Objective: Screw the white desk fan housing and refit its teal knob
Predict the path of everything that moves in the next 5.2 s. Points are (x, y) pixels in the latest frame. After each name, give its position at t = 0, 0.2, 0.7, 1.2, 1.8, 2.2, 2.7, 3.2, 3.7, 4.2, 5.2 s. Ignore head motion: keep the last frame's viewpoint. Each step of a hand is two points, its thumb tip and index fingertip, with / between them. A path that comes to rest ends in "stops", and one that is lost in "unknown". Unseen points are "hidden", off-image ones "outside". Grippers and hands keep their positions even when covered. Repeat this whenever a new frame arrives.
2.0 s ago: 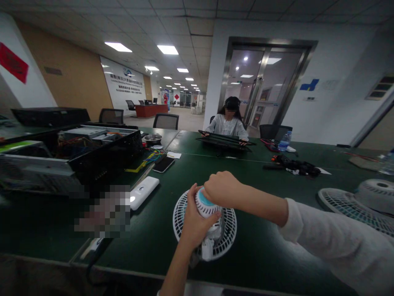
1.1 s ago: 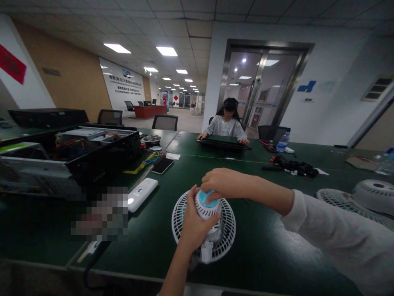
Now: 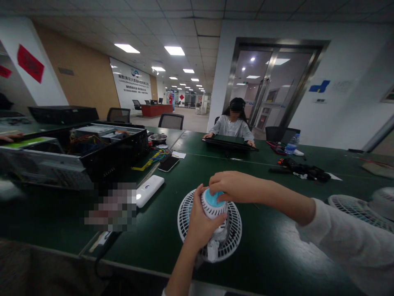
right hand: (218, 201)/(211, 197) (218, 201)/(212, 197) (211, 189)/(208, 184) (218, 201)/(214, 197) (216, 191)/(209, 189) (219, 201)/(214, 199) (211, 187)/(207, 182) (221, 203)/(212, 198) (212, 187)/(210, 183) (221, 203)/(212, 198) (220, 201)/(212, 196)

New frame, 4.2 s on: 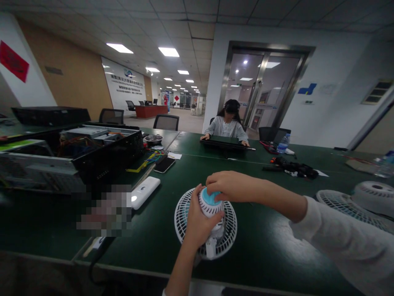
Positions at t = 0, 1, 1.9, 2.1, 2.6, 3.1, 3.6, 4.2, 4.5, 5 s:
right hand: (216, 201)/(208, 197) (216, 199)/(208, 195) (216, 198)/(206, 196) (215, 200)/(209, 197) (207, 187)/(205, 182) (215, 198)/(208, 195) (208, 185)/(206, 182) (215, 199)/(209, 196) (208, 194)/(204, 189) (215, 191)/(205, 193)

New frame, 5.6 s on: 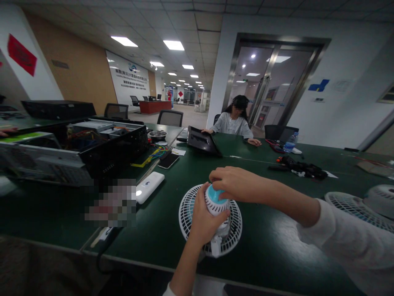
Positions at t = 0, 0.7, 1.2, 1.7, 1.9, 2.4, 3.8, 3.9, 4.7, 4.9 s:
right hand: (220, 198)/(214, 191) (215, 191)/(218, 189) (217, 188)/(216, 186) (217, 186)/(212, 183) (217, 186)/(212, 181) (223, 190)/(215, 193) (223, 198)/(215, 193) (222, 197)/(216, 193) (216, 196)/(216, 193) (215, 194)/(215, 192)

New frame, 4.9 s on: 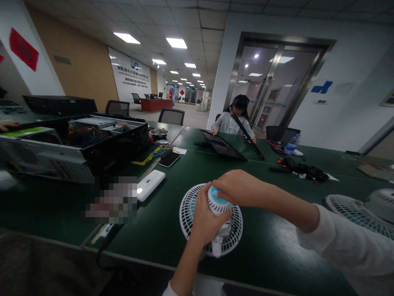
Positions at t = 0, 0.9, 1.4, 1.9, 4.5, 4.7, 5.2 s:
white desk fan: (213, 218) (213, 217) (213, 218) (213, 219) (288, 186) (242, 194) (210, 210)
teal fan knob: (219, 195) (218, 195) (218, 194) (217, 197) hidden (294, 207) (293, 205)

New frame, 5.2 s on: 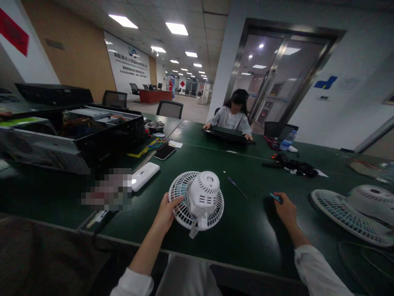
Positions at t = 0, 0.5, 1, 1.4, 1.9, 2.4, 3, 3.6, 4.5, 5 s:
teal fan knob: (276, 197) (294, 205) (251, 205) (242, 204) stops
purple-handled screwdriver: (236, 187) (236, 187) (236, 187) (236, 187) (236, 187) (236, 187) (236, 187) (236, 187) (236, 187) (235, 174)
left hand: (185, 194)/(179, 193) (186, 198)/(178, 189) (218, 190)/(205, 166) (215, 192)/(204, 170) (215, 194)/(204, 172) stops
right hand: (274, 193)/(275, 190) (293, 203)/(296, 201) (252, 206)/(251, 199) (269, 196)/(271, 194) (274, 199)/(268, 199) (222, 180)/(219, 181) (209, 189)/(207, 192) (210, 189)/(208, 196) (238, 206)/(238, 196) (226, 180)/(228, 176)

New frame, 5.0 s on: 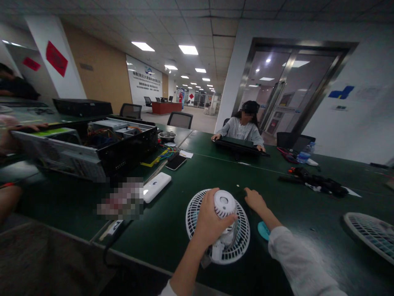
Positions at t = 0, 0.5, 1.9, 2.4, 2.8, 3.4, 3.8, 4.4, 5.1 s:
purple-handled screwdriver: (253, 190) (255, 167) (236, 181) (237, 181) (237, 182) (240, 182) (246, 180) stops
right hand: (241, 195)/(243, 191) (256, 163)/(267, 146) (234, 186)/(228, 173) (235, 187)/(229, 174) (236, 189)/(229, 177) (237, 190)/(228, 180) (240, 188)/(234, 176) (237, 189)/(229, 177) (235, 188)/(233, 179)

